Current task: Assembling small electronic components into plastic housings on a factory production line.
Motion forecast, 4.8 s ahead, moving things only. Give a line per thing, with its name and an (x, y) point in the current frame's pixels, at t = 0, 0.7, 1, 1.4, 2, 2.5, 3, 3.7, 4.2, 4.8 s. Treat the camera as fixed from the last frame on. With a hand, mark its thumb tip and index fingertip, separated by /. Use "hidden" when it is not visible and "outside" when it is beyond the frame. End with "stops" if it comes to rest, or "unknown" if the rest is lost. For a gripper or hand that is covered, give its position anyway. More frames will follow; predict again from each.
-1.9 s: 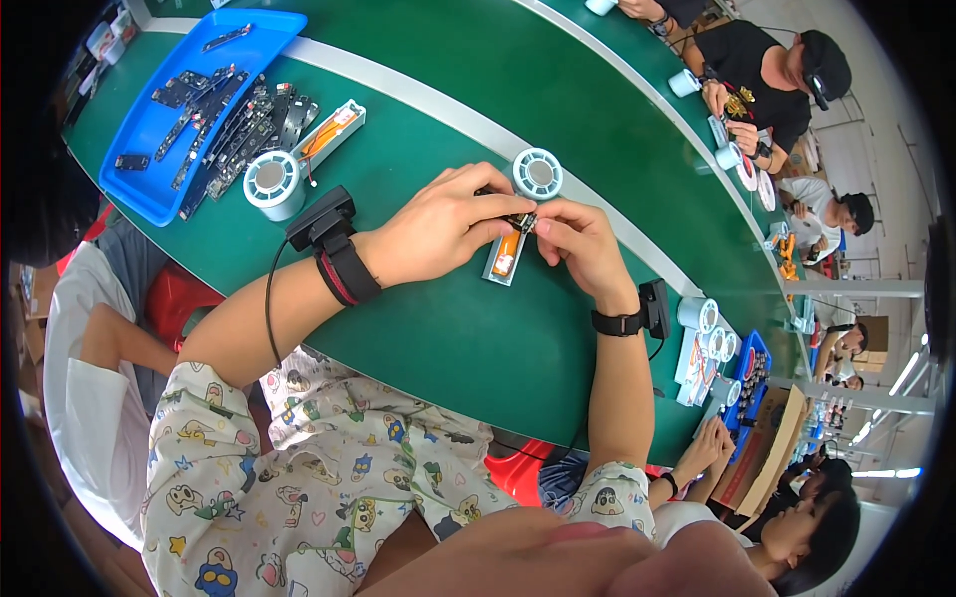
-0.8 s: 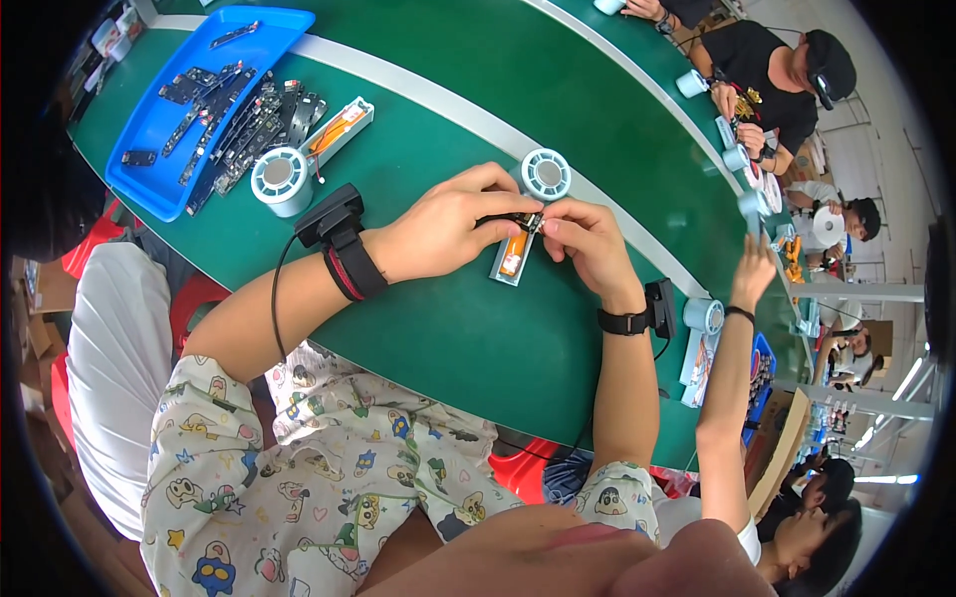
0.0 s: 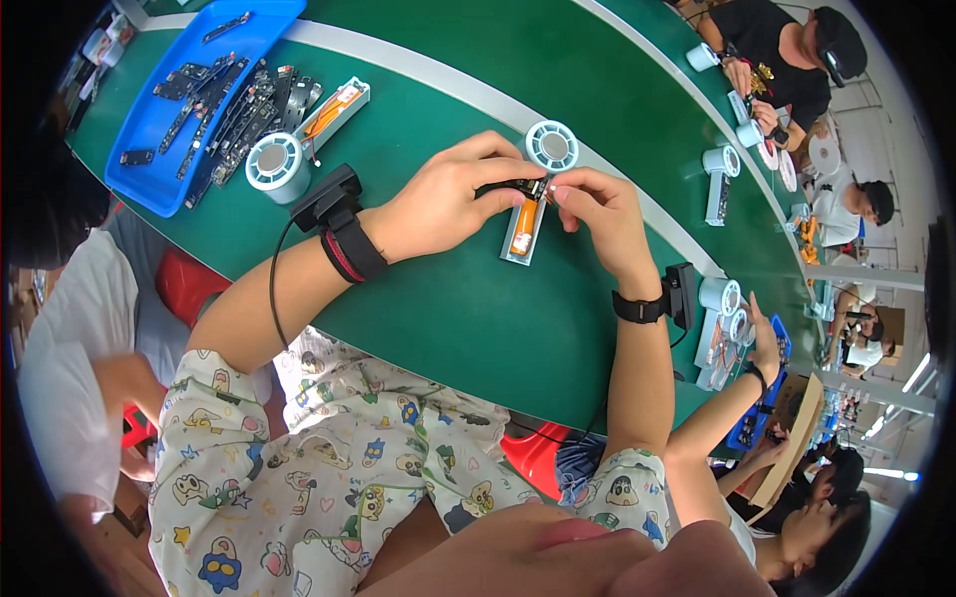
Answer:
light blue handheld fan housing: (536, 191) (539, 188) (544, 194) (550, 202) (549, 194) (539, 194) (536, 198) (542, 194) (538, 194) (546, 174)
narrow black circuit board: (512, 188) (508, 175) (519, 182) (523, 197) (507, 219) (493, 220) (488, 222) (536, 225) (534, 228) (543, 198)
left hand: (516, 200)/(541, 174) (509, 201)/(535, 182) (501, 199)/(533, 179) (521, 199)/(531, 178) (528, 193)/(525, 192) (526, 194)/(521, 195) (526, 190)/(519, 194) (537, 196)/(529, 186) (542, 207)/(525, 191) (562, 257)/(533, 208)
right hand: (557, 189)/(547, 188) (539, 200)/(537, 197) (539, 199)/(540, 196) (553, 197)/(551, 176) (555, 198)/(553, 181) (552, 205)/(554, 186) (546, 199)/(552, 191) (556, 193)/(560, 193) (553, 196)/(553, 194) (549, 213)/(566, 216)

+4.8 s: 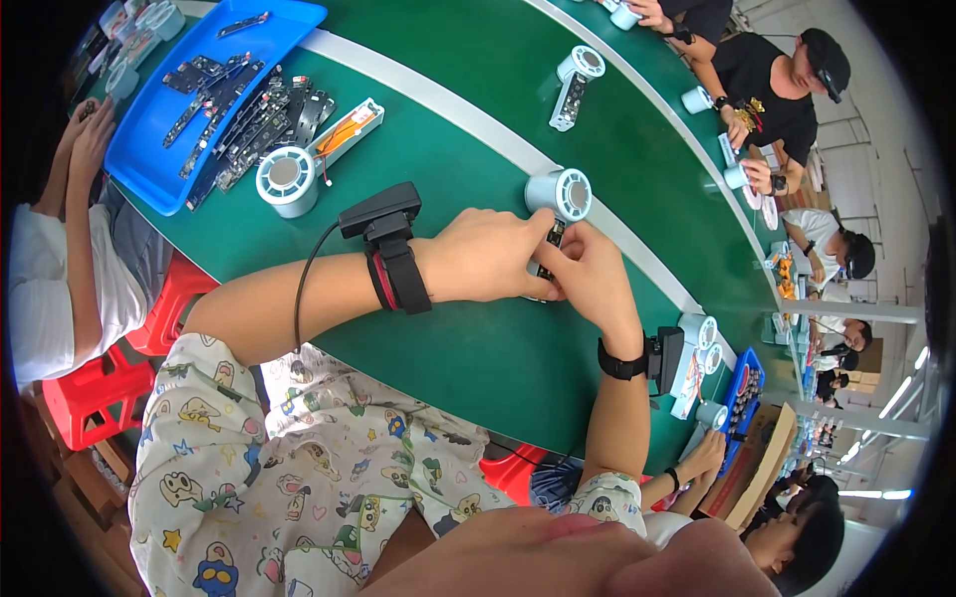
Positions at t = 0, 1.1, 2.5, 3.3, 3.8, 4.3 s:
light blue handheld fan housing: (554, 228) (583, 71) stops
narrow black circuit board: (550, 251) (575, 88) stops
light blue handheld fan housing: (317, 155) (329, 161) (556, 219) (546, 223) stops
narrow black circuit board: hidden hidden hidden (570, 226) (546, 204) (558, 187)
left hand: (551, 292)/(526, 244) (547, 286)/(558, 266) (535, 243)/(538, 234) (541, 216)/(542, 193) (542, 228)/(558, 184) (547, 190)/(555, 153)
right hand: (541, 249)/(556, 252) (387, 136)/(363, 109) (325, 153)/(316, 139) (554, 230)/(589, 172) (564, 210)/(580, 190) (580, 205)/(588, 193)

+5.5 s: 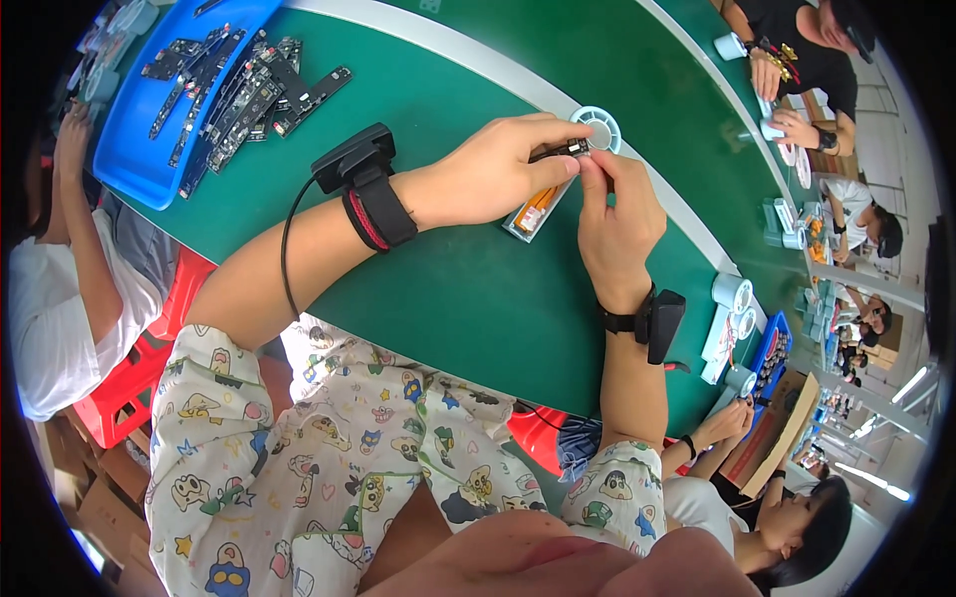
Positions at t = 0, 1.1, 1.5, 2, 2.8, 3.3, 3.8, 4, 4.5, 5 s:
light blue handheld fan housing: (565, 173) (565, 173) (565, 173) (562, 175) (566, 169) (566, 169) (566, 169) (566, 169) (580, 148) (575, 177)
narrow black circuit board: (556, 151) (542, 163) (550, 152) (539, 135) (550, 141) (547, 152) (553, 162) (556, 175) (563, 171) (563, 159)
left hand: (571, 164)/(587, 135) (555, 186)/(562, 180) (562, 169)/(573, 160) (554, 143)/(562, 128) (558, 156)/(577, 125) (560, 168)/(581, 139) (557, 176)/(579, 153) (554, 180)/(578, 156) (558, 187)/(579, 160) (565, 177)/(583, 151)
right hand: (583, 159)/(596, 151) (562, 180)/(572, 167) (570, 179)/(579, 172) (547, 203)/(544, 192) (591, 158)/(597, 143) (590, 163)/(596, 149) (582, 169)/(595, 152) (583, 172)/(596, 150) (588, 147)/(588, 122) (603, 167)/(596, 153)

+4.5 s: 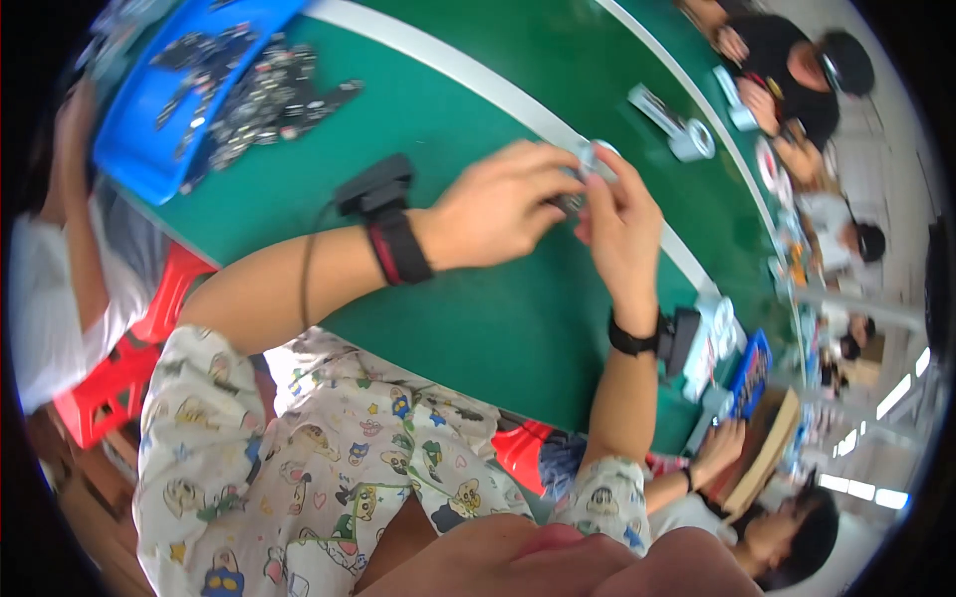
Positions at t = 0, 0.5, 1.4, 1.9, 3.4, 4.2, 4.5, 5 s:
light blue handheld fan housing: (583, 182) (576, 209) stops
narrow black circuit board: (565, 203) (565, 192) (549, 187) (543, 194) (540, 197) (547, 194) (554, 189) (557, 190)
left hand: (560, 217)/(581, 193) (566, 208)/(585, 185) (540, 204)/(574, 191) (542, 212)/(577, 199) (542, 210)/(573, 197) (540, 218)/(573, 208) (548, 211)/(578, 197) (570, 212)/(576, 192)
right hand: (589, 181)/(590, 158) (601, 201)/(596, 187) (572, 205)/(577, 170) (574, 213)/(573, 176) (574, 211)/(569, 183) (572, 217)/(576, 184) (582, 211)/(590, 184) (577, 208)/(581, 195)

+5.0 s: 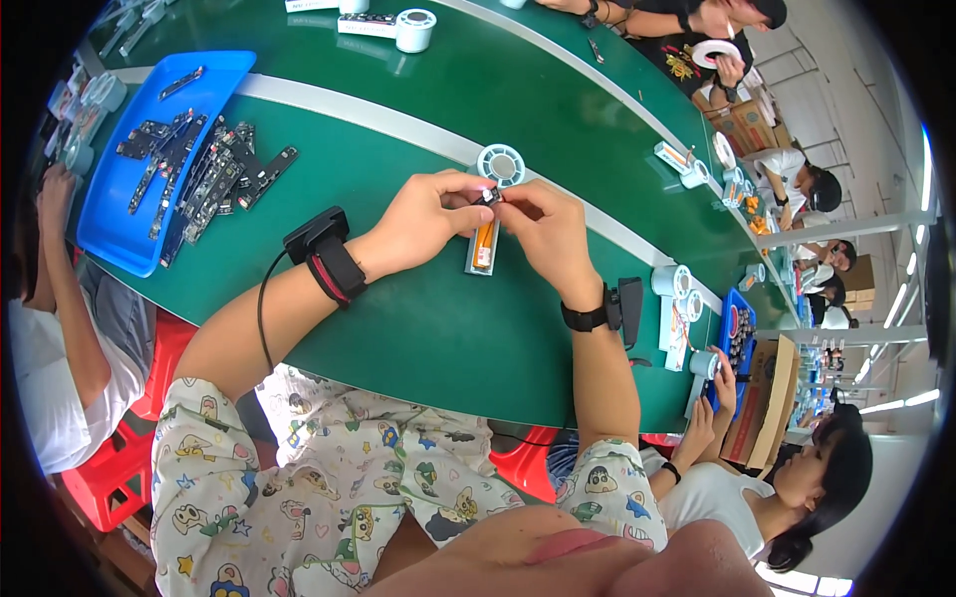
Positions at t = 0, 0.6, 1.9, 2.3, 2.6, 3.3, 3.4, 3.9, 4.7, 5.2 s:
light blue handheld fan housing: (491, 207) (493, 209) (493, 206) (489, 207) (486, 212) (497, 211) (501, 211) (509, 211) (493, 166) (429, 146)
narrow black circuit board: (475, 197) (467, 206) (469, 193) (468, 202) (469, 207) (477, 232) (487, 233) (507, 238) (498, 194) (444, 172)
left hand: (490, 213)/(493, 194) (490, 218)/(484, 208) (479, 207)/(483, 191) (484, 218)/(480, 205) (479, 212)/(477, 206) (468, 205)/(469, 197) (471, 206)/(470, 196) (490, 234)/(474, 203) (507, 245)/(497, 177) (518, 226)/(501, 166)
right hand: (498, 208)/(499, 196) (508, 217)/(505, 203) (496, 207)/(498, 196) (499, 226)/(502, 216) (492, 236)/(495, 210) (495, 209)/(495, 193) (496, 206)/(495, 196) (501, 203)/(505, 203) (518, 186)/(513, 194) (504, 190)/(513, 184)

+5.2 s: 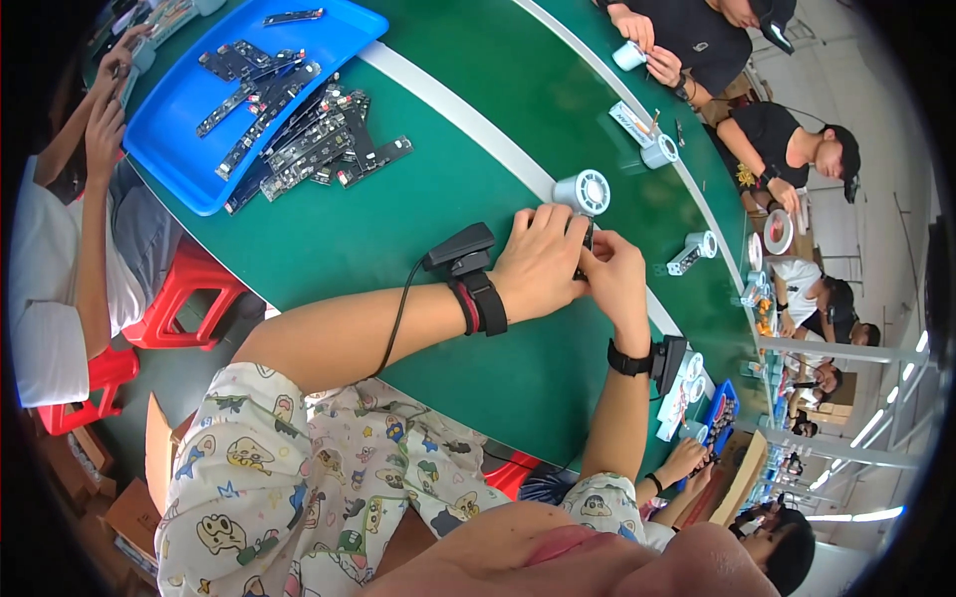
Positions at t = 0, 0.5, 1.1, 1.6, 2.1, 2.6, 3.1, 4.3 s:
light blue handheld fan housing: (583, 221) (521, 103) (477, 39) (440, 35) (440, 35) (440, 35) hidden hidden
narrow black circuit board: (584, 246) (528, 115) (481, 51) (444, 46) (444, 46) (444, 46) hidden hidden
light blue handheld fan housing: (645, 137) (645, 137) (645, 137) (608, 124) (612, 186) (612, 275) (566, 297) (582, 291)
narrow black circuit board: hidden hidden hidden hidden hidden (495, 159) (574, 281) (557, 267)
left hand: (582, 280)/(587, 223) (568, 214)/(583, 180) (574, 242)/(582, 231) (598, 208)/(606, 186) (589, 233)/(602, 211) (585, 326)/(574, 307) (613, 253)/(599, 272) (571, 278)/(574, 271)
right hand: (578, 242)/(585, 238) (562, 139)/(570, 141) (563, 69)/(581, 71) (623, 138)/(628, 118) (415, 97)/(416, 66) (524, 124)/(524, 109) (616, 257)/(617, 243) (570, 292)/(580, 287)

